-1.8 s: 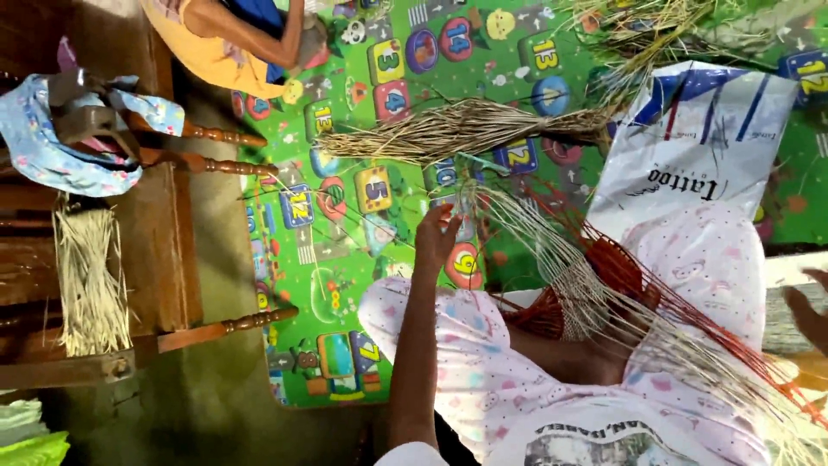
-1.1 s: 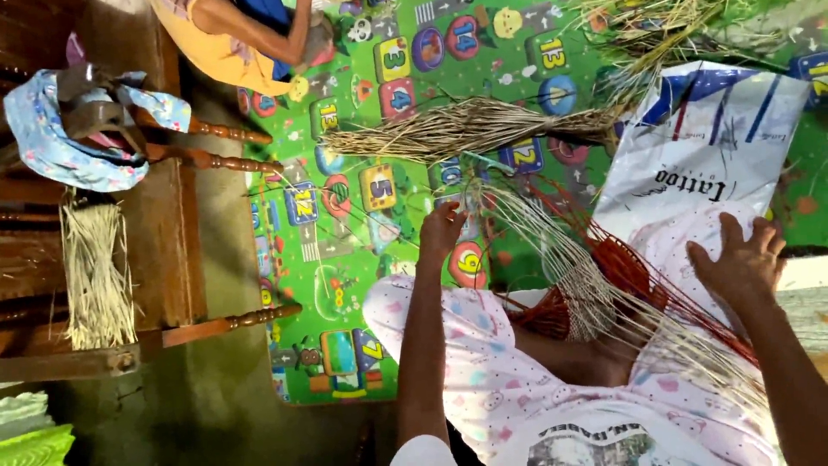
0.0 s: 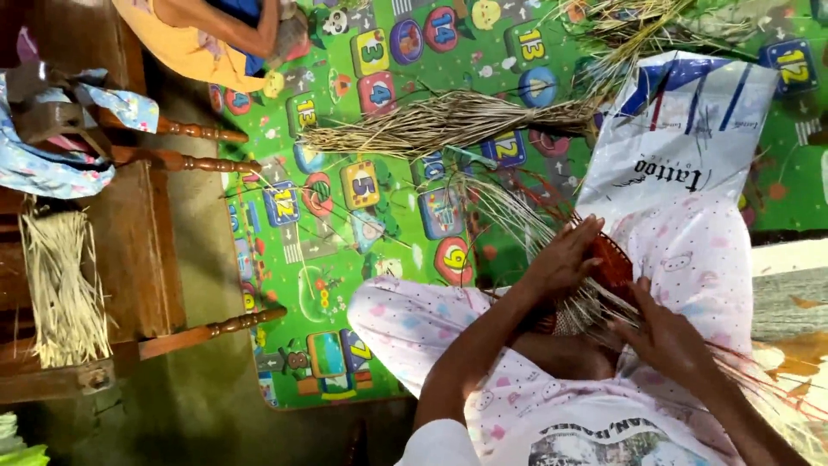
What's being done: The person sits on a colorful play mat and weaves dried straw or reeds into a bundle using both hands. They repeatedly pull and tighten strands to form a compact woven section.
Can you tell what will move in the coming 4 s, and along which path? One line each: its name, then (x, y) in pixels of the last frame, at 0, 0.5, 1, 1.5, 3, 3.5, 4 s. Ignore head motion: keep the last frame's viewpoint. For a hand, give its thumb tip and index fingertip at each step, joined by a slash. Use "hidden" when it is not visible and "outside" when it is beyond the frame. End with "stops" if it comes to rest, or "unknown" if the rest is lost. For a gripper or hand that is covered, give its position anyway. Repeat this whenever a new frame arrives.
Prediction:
left hand: (600, 259)/(600, 219) (595, 254)/(595, 217) (615, 288)/(630, 267) (590, 242)/(596, 223) (604, 208)/(600, 213) (590, 211)/(581, 215) (589, 228)/(586, 227)
right hand: (612, 326)/(628, 282) (696, 407)/(682, 392) (721, 314)/(724, 276) (613, 238)/(604, 219) (618, 209)/(610, 214) (616, 214)/(610, 219) (594, 225)/(594, 227)

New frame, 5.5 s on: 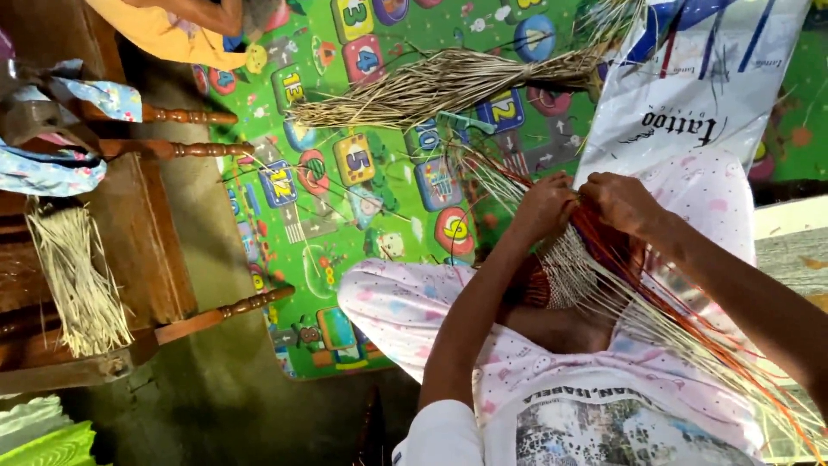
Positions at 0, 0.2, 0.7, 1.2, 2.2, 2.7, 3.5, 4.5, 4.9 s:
red and beige woven straw piece: (576, 261) (576, 262) (576, 260) (580, 262) (581, 260) (584, 262) (567, 268) (592, 266) (576, 258)
left hand: (579, 201)/(576, 201) (578, 201)/(574, 200) (583, 182)/(585, 187) (585, 176)/(573, 178) (582, 181)/(575, 181) (570, 230)/(562, 227) (510, 274)/(509, 279) (352, 264)/(355, 265) (452, 418)/(447, 433)
right hand: (597, 206)/(592, 199) (600, 204)/(596, 197) (591, 190)/(580, 190) (584, 190)/(584, 197) (588, 204)/(584, 202) (581, 203)/(581, 197) (562, 209)/(570, 193) (532, 291)/(534, 288) (531, 284)/(533, 280)

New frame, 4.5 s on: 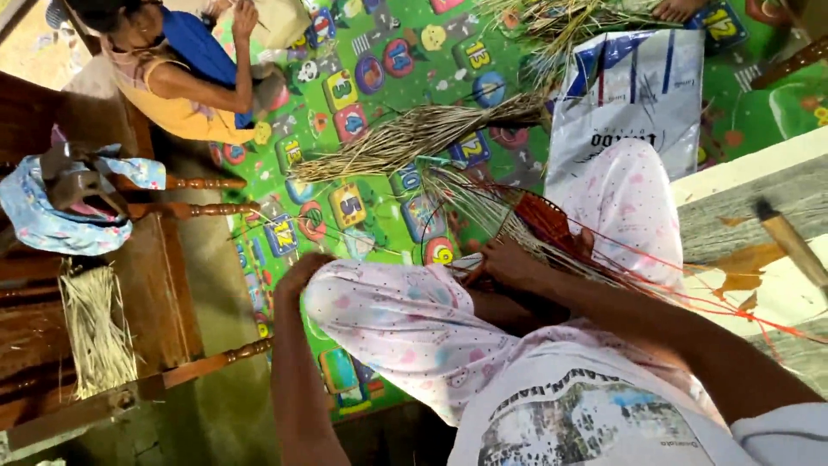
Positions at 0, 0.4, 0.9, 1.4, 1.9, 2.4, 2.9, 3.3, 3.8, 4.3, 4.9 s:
red and beige woven straw piece: (533, 239) (526, 241) (512, 223) (510, 244) (504, 243) (513, 248) (512, 248) (509, 245) (513, 245) (506, 242) (504, 243)
left hand: (332, 261)/(337, 266) (432, 400)/(427, 414) (455, 328)/(447, 336) (485, 245)/(486, 242) (486, 244)/(486, 238) (489, 241)/(488, 243) (492, 241)/(491, 238) (487, 240)/(486, 237) (492, 238)/(488, 238) stops
right hand: (487, 269)/(489, 267) (491, 269)/(494, 266) (494, 256)/(496, 256) (498, 246)/(508, 246) (463, 215)/(464, 218) (496, 243)/(513, 244) (489, 232)/(510, 235) (468, 225)/(473, 212) (486, 231)/(505, 231) (468, 232)/(476, 227) (464, 210)/(472, 202)

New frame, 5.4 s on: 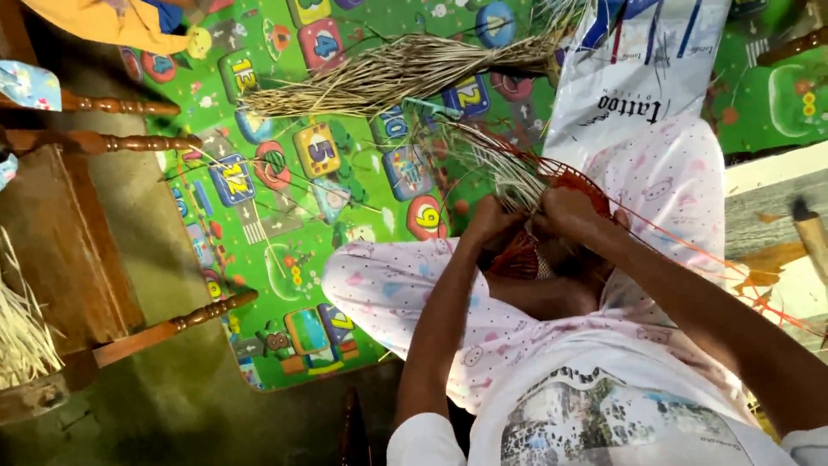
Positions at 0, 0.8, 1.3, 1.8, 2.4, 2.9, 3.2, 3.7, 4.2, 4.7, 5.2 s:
left hand: (525, 214)/(503, 223) (523, 210)/(510, 216) (527, 217)/(519, 219) (524, 207)/(519, 213) (528, 208)/(520, 211) (536, 212)/(529, 215) (532, 212)/(531, 209) (533, 209)/(529, 211) (530, 207)/(523, 212) (540, 205)/(523, 216) (538, 208)/(525, 216)
right hand: (530, 218)/(556, 220) (516, 216)/(522, 199) (528, 215)/(547, 217) (514, 205)/(522, 200) (512, 180)/(521, 181) (534, 220)/(554, 206) (535, 208)/(543, 196) (546, 210)/(565, 212) (526, 197)/(530, 182) (531, 179)/(532, 165) (537, 197)/(539, 186)

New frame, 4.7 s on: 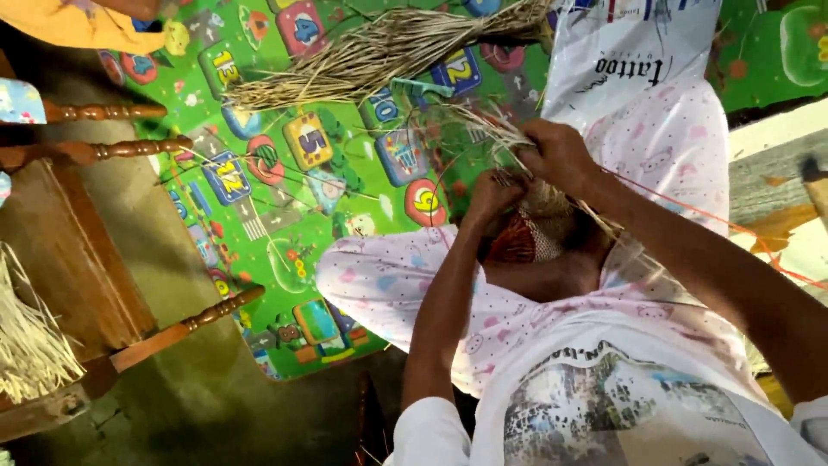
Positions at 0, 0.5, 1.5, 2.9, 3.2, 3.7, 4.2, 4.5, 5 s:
left hand: (531, 184)/(514, 196) (530, 186)/(517, 195) (522, 175)/(516, 186) (537, 176)/(513, 185) (536, 176)/(527, 179) (534, 170)/(521, 182) (534, 166)/(524, 174) (527, 170)/(518, 179) (534, 171)/(529, 169)
right hand: (520, 157)/(520, 142) (527, 175)/(529, 163) (522, 183)/(537, 166) (540, 192)/(543, 175) (533, 172)/(534, 157) (531, 144)/(535, 130) (520, 184)/(536, 153) (525, 179)/(527, 163) (534, 158)/(540, 146)

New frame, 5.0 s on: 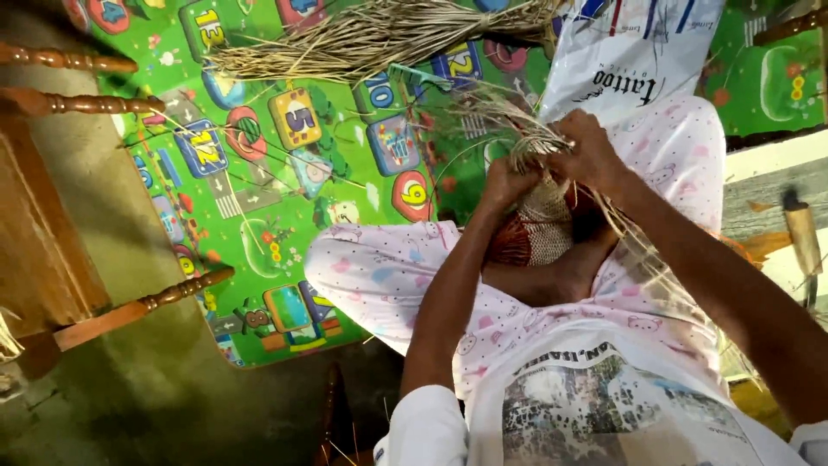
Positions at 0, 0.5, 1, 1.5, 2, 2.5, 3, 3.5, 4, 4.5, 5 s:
left hand: (543, 175)/(536, 172) (545, 182)/(542, 169) (553, 177)/(539, 159) (542, 171)/(538, 164) (546, 166)/(536, 172) (555, 168)/(525, 153) (549, 159)/(532, 151) (558, 170)/(529, 153) (547, 155)/(537, 161) (557, 165)/(535, 157) (555, 161)/(518, 144)
right hand: (545, 162)/(552, 150) (545, 164)/(553, 162) (553, 180)/(560, 167) (541, 179)/(552, 158) (541, 163)/(550, 148) (552, 152)/(569, 154) (551, 174)/(564, 163) (559, 173)/(575, 174) (553, 161)/(560, 141) (561, 160)/(570, 159) (558, 176)/(571, 173)

